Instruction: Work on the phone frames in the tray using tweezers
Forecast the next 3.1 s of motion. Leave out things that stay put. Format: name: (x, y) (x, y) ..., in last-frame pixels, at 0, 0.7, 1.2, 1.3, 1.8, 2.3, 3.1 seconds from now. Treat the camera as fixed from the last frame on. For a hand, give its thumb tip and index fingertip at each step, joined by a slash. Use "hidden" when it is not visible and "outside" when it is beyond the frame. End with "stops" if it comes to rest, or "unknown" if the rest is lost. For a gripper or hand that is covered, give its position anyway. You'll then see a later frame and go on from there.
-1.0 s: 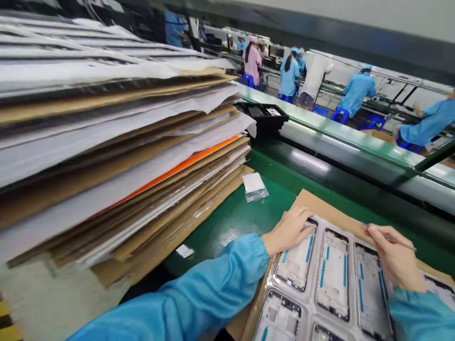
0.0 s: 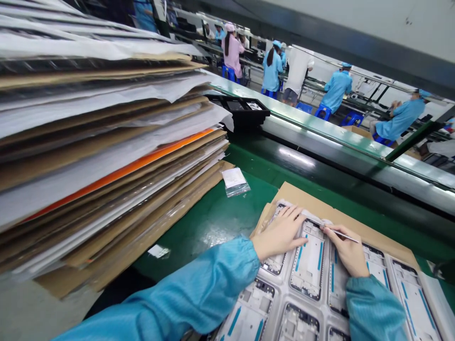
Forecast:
left hand: (308, 242)/(308, 219) (308, 236)/(309, 218) (310, 231)/(309, 229) (310, 230)/(309, 229) (311, 228)/(309, 227) (311, 240)/(309, 223) (308, 240)/(311, 223)

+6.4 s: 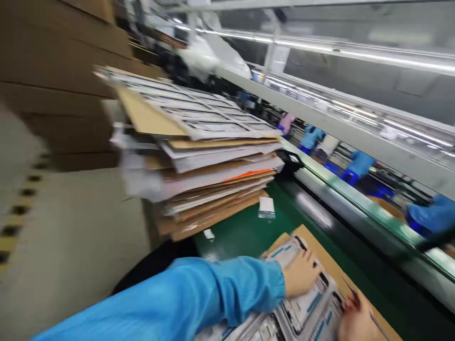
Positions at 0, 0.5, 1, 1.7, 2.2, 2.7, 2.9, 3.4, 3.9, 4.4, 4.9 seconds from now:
metal tweezers: hidden (358, 297) (362, 299) (358, 295) (358, 294) (355, 293) (355, 292) (353, 295) (367, 320) (356, 307) (356, 310)
left hand: (312, 276)/(312, 267) (271, 222)/(269, 222) (269, 220)/(266, 222) (262, 224)/(263, 226) (262, 222)/(261, 223) (261, 225)/(257, 220) (260, 225)/(257, 220) (276, 220)/(271, 223) (334, 279)/(331, 277) (326, 265)/(326, 264) (327, 266)/(326, 265)

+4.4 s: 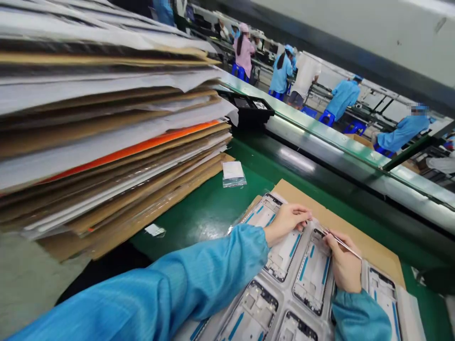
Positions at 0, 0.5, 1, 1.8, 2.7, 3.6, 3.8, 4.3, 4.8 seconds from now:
metal tweezers: (341, 242) (342, 246) (345, 247) (348, 243) (349, 247) stops
left hand: (311, 217)/(311, 215) (311, 218)/(311, 216) (311, 217)/(311, 217) (315, 219)/(313, 227) (314, 253)/(317, 235) (318, 250)/(318, 237) (318, 251)/(320, 237) stops
right hand: (327, 239)/(329, 233) (325, 239)/(327, 234) (329, 239)/(329, 237) (337, 237)/(334, 239) (335, 240)/(335, 244) (335, 242)/(334, 245) stops

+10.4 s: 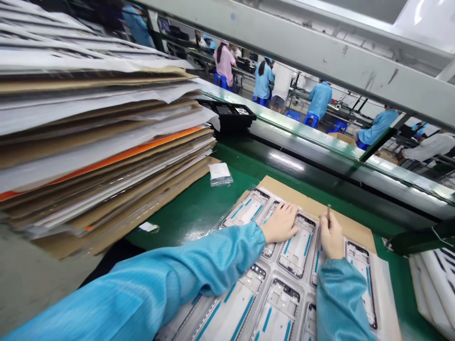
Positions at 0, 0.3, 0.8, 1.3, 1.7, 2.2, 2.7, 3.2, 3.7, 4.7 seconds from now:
metal tweezers: (310, 221) (306, 221) (305, 220) (309, 221) (309, 220) (310, 222) (345, 215) (333, 215) (331, 220) (330, 221)
left hand: (296, 225)/(299, 213) (296, 225)/(298, 212) (289, 218)/(292, 204) (223, 194)/(228, 185) (225, 193)/(225, 191) (223, 191)/(219, 192) (310, 213)/(306, 215) (306, 208)/(305, 212) (301, 208)/(303, 205) (303, 208)/(305, 210)

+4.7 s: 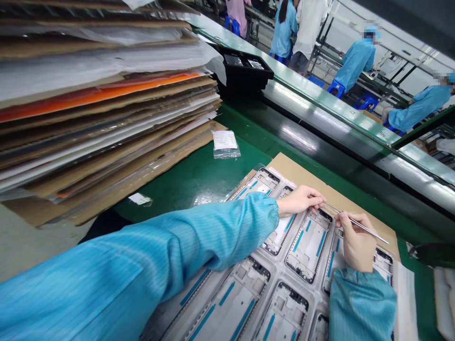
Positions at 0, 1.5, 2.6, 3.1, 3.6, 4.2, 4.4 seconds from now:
metal tweezers: (359, 224) (356, 223) (378, 245) stops
left hand: (324, 201)/(326, 204) (327, 203)/(326, 207) (343, 239)/(340, 219) (342, 243)/(337, 224) (341, 243)/(338, 228) (338, 240)/(337, 229) (338, 239)/(338, 229)
right hand: (341, 217)/(344, 218) (338, 216)/(339, 215) (359, 238)/(360, 239) (356, 238)/(355, 238) stops

